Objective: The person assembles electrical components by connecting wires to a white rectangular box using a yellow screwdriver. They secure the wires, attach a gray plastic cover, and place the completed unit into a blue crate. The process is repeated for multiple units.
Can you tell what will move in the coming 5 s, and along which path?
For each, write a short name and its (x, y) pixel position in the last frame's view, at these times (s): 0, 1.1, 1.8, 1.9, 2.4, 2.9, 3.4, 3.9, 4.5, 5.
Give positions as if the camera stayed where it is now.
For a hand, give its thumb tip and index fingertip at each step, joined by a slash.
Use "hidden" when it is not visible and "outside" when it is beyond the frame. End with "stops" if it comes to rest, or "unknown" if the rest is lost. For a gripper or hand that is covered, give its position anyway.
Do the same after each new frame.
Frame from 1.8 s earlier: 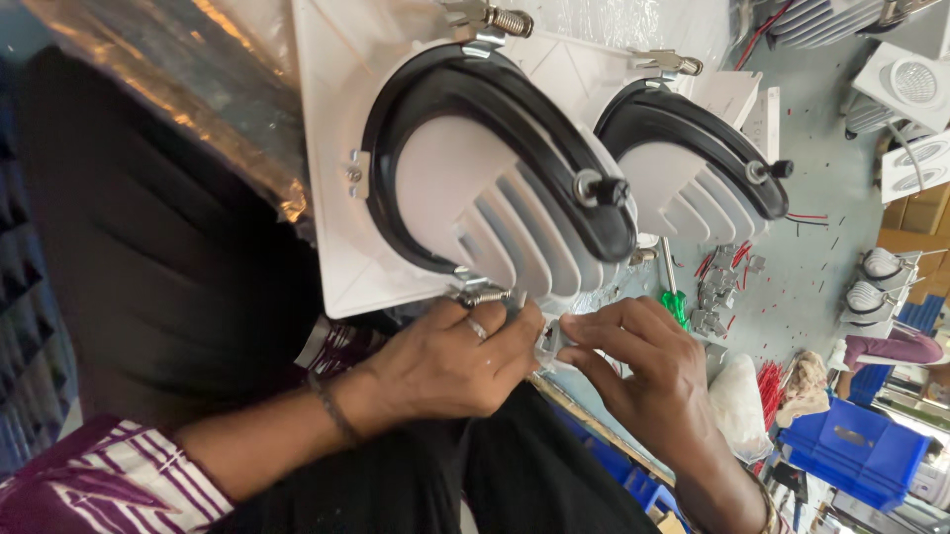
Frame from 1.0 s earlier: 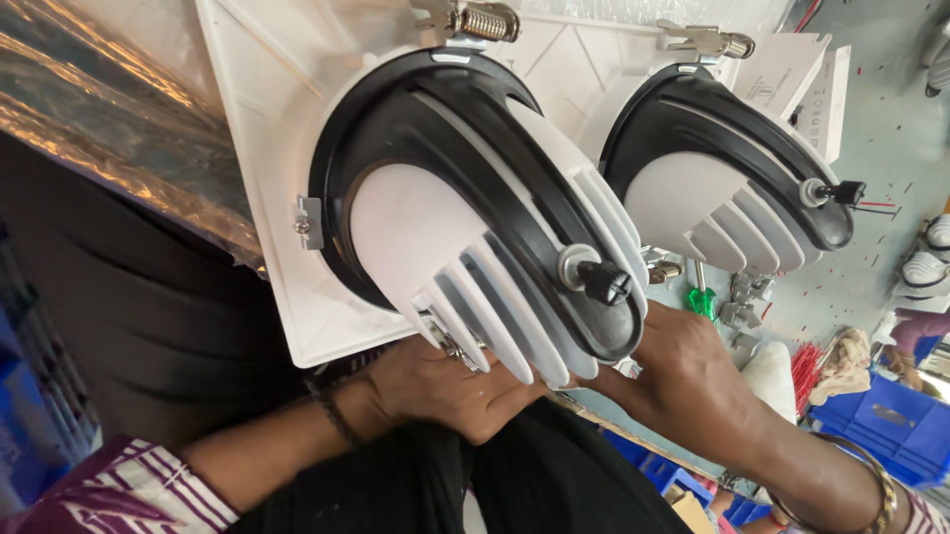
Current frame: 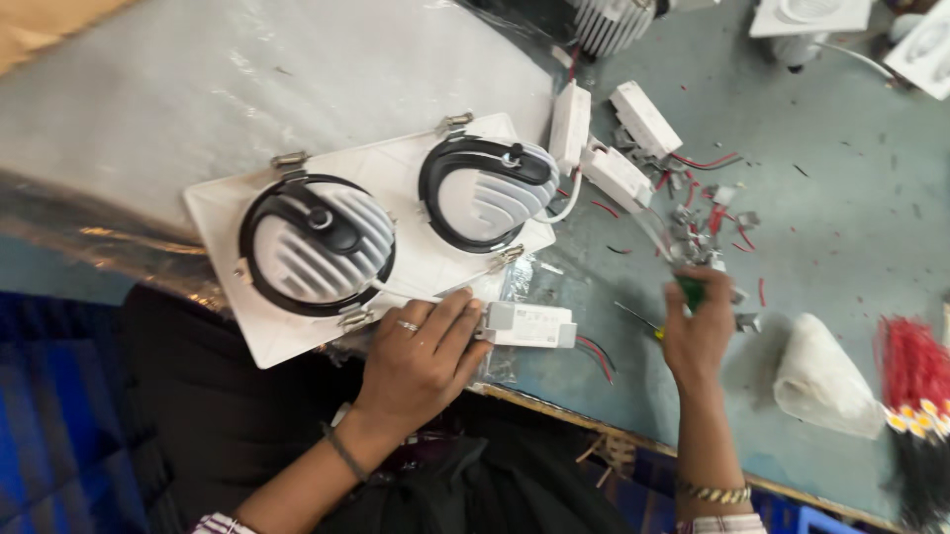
white LED driver box: (530, 326) (527, 329) (522, 352) (518, 365) (544, 369) (546, 382) stops
white LED driver box: (570, 126) (570, 126) (570, 126) (570, 126) (570, 126) (605, 127) (647, 129) (599, 337) (587, 315) (601, 316)
green-handled screwdriver: (683, 276) (695, 390) (667, 319) (697, 299) (682, 304) (715, 357) (743, 393) (752, 393) stops
gray plastic terminal cover: hidden hidden hidden hidden hidden hidden (729, 327) (718, 319) (596, 298) (591, 283)
left hand: (482, 347)/(473, 307) (496, 357)/(481, 308) (489, 372)/(480, 319) (484, 385)/(477, 326) (500, 377)/(500, 318) (587, 105)/(592, 31) (624, 90)/(644, 34) (591, 303)/(611, 292) (509, 259)/(530, 246) (499, 309)/(506, 305)
right hand: (668, 281)/(685, 272) (603, 355)/(614, 342) (620, 291)/(597, 322) (674, 293)/(644, 303) (658, 321)/(674, 305) (689, 362)/(699, 352) (704, 381)/(718, 371) (708, 325)/(718, 300) (575, 307)/(600, 285) (579, 291)/(586, 266)

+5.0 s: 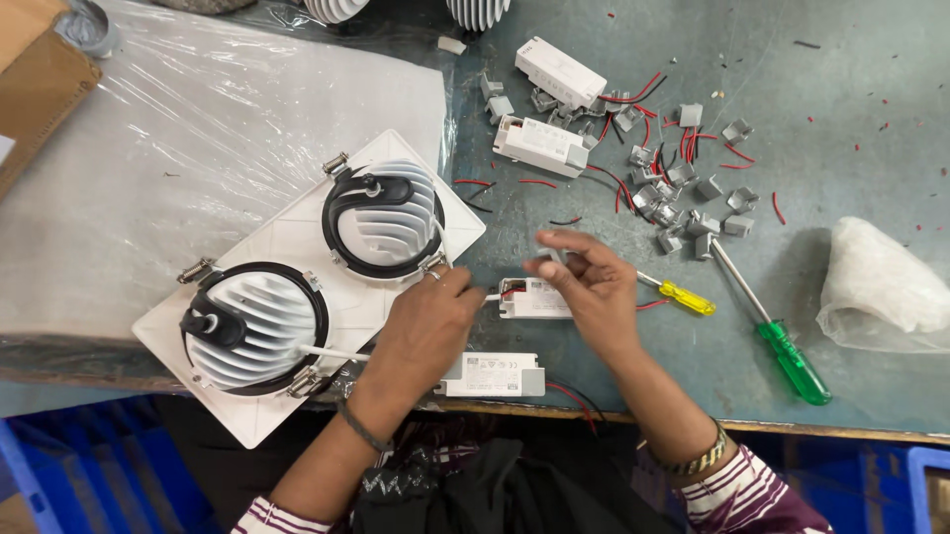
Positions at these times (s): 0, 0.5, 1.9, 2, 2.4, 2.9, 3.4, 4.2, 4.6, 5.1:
white LED driver box: (537, 298) (537, 298) (570, 294) (570, 293) (559, 297) stops
green-handled screwdriver: (769, 323) (769, 323) (769, 323) (769, 323) (769, 323) (787, 314) (853, 268) (654, 215) (596, 232) (771, 281)
gray plastic terminal cover: (551, 258) (568, 268) (552, 282) (549, 285) (535, 291) (533, 281) stops
left hand: (466, 310)/(474, 304) (491, 313)/(494, 308) (522, 305)/(521, 304) (521, 311)/(522, 309) (510, 317)/(513, 316) (495, 300)/(496, 304) (498, 287)/(502, 291) (499, 290)/(503, 294) (486, 282)/(485, 283) (174, 110)/(161, 87)
right hand: (546, 268)/(547, 241) (577, 289)/(565, 254) (581, 294)/(579, 269) (576, 296)/(578, 272) (566, 306)/(565, 281) (779, 314)/(794, 309) (930, 249)/(820, 295) (617, 208)/(613, 243) (571, 233)/(571, 254) (746, 303)/(765, 273)

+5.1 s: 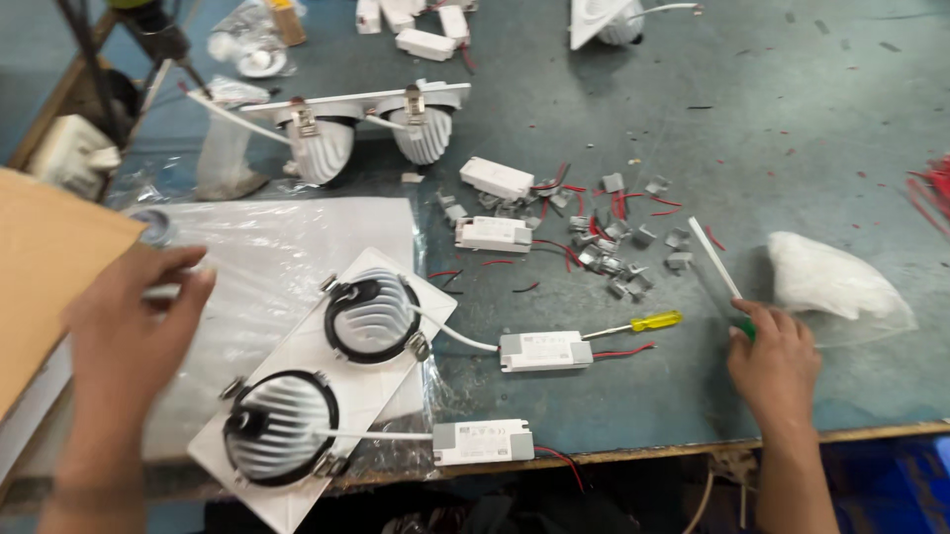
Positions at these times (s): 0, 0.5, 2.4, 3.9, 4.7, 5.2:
white LED driver box: (545, 352) (517, 380) hidden hidden hidden hidden
green-handled screwdriver: (739, 304) (677, 320) stops
gray plastic terminal cover: (511, 344) (484, 378) hidden hidden hidden hidden
white twin downlight fixture: (364, 122) (364, 122) (364, 122) (364, 122) (394, 86) (361, 362)
left hand: (208, 271)/(199, 257) (332, 331)/(304, 325) unknown
right hand: (731, 330)/(738, 298) (497, 473)/(503, 364) unknown

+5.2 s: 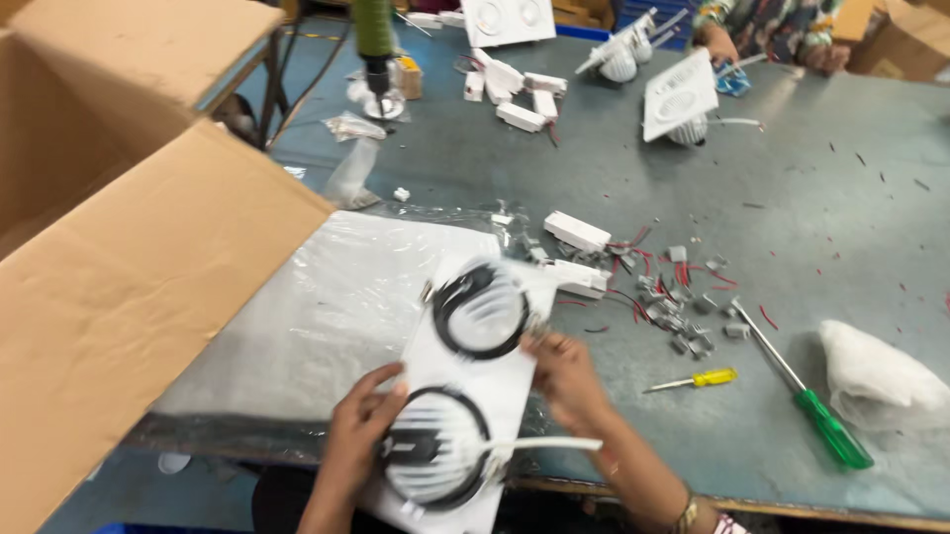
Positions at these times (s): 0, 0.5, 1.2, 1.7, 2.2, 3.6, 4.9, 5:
white twin downlight fixture: (463, 383) (393, 375) (407, 367) (432, 368) stops
left hand: (398, 386)/(399, 363) (331, 326)/(325, 309) (401, 421)/(368, 388) (475, 415)/(472, 382) (533, 461)/(544, 444) (574, 474)/(570, 466) (592, 457)/(593, 443) (582, 464)/(582, 457)
right hand: (527, 339)/(527, 349) (520, 448)/(499, 440) (548, 374)/(539, 376) (548, 428)/(533, 428) (567, 466)/(562, 450) (615, 452)/(613, 451) (654, 306)/(646, 309) (587, 288)/(581, 260)

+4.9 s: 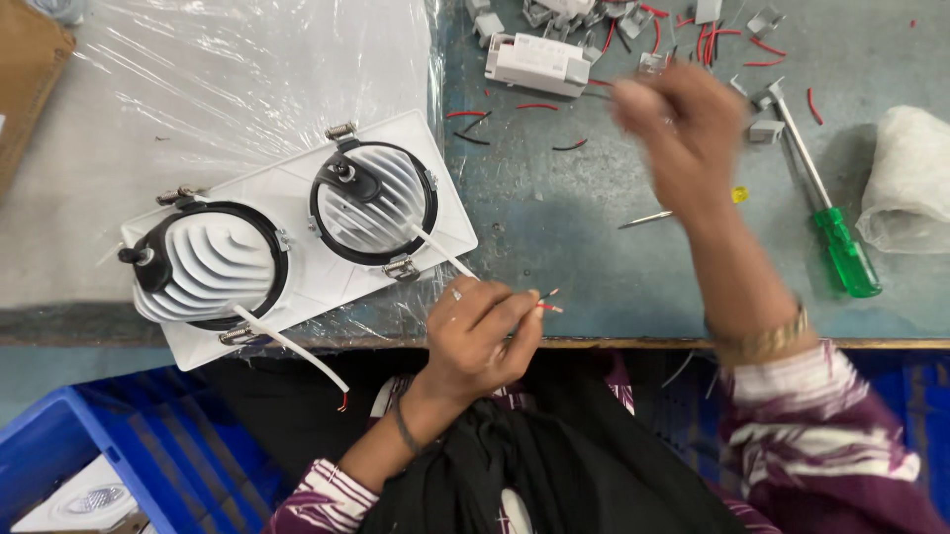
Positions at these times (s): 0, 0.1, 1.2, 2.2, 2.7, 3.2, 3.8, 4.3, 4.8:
white LED driver box: (537, 65) (534, 62) (548, 294) (562, 285) stops
small yellow screwdriver: (690, 209) (690, 209) (690, 209) (738, 229) (719, 248) (648, 260) (567, 278) stops
left hand: (531, 304)/(531, 293) (521, 310)/(520, 305) (505, 322)/(502, 313) (507, 313)/(500, 310) (518, 314)/(508, 313) (521, 311)/(511, 308) (526, 309)/(516, 307) stops
right hand: (634, 105)/(624, 108) (551, 77)/(543, 33) (581, 312)/(551, 271) (784, 225)/(800, 196) (783, 234)/(788, 209) (668, 273)/(739, 214) (582, 296)/(635, 238) (582, 299)/(627, 246) (582, 302)/(614, 264)

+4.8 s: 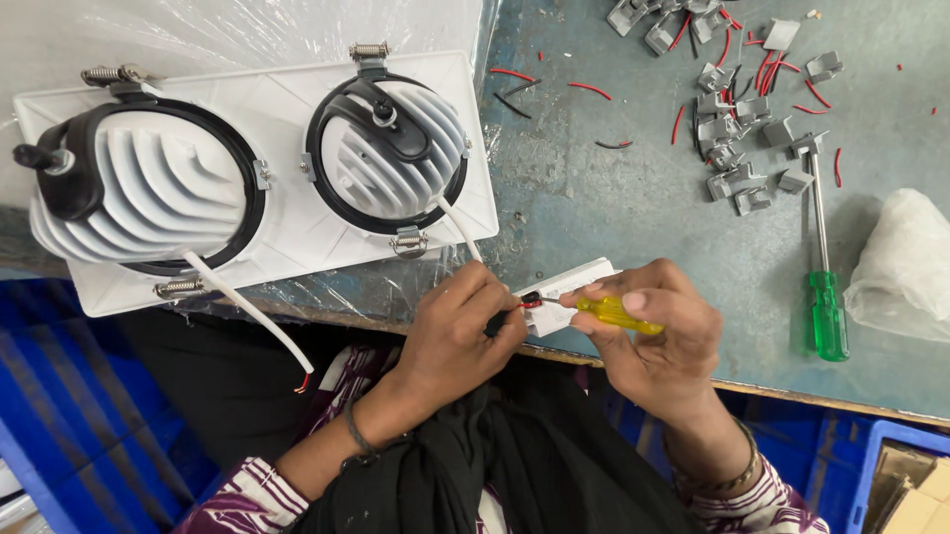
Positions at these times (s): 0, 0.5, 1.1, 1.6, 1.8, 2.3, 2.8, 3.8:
white LED driver box: (567, 295) (567, 295) (564, 291) (559, 304) (565, 309) (560, 307) (558, 301) (549, 302)
left hand: (517, 310)/(507, 307) (519, 313)/(508, 308) (523, 312)/(519, 301) (535, 316)/(528, 309) (536, 317)/(527, 310) (520, 329)/(511, 325) (526, 323)/(515, 309) (507, 324)/(500, 312)
right hand: (580, 316)/(637, 291) (576, 312)/(635, 281) (558, 326)/(556, 300) (557, 316)/(550, 303) (566, 328)/(560, 293) (570, 328)/(552, 276) (562, 323)/(549, 269) (557, 325)/(548, 270)

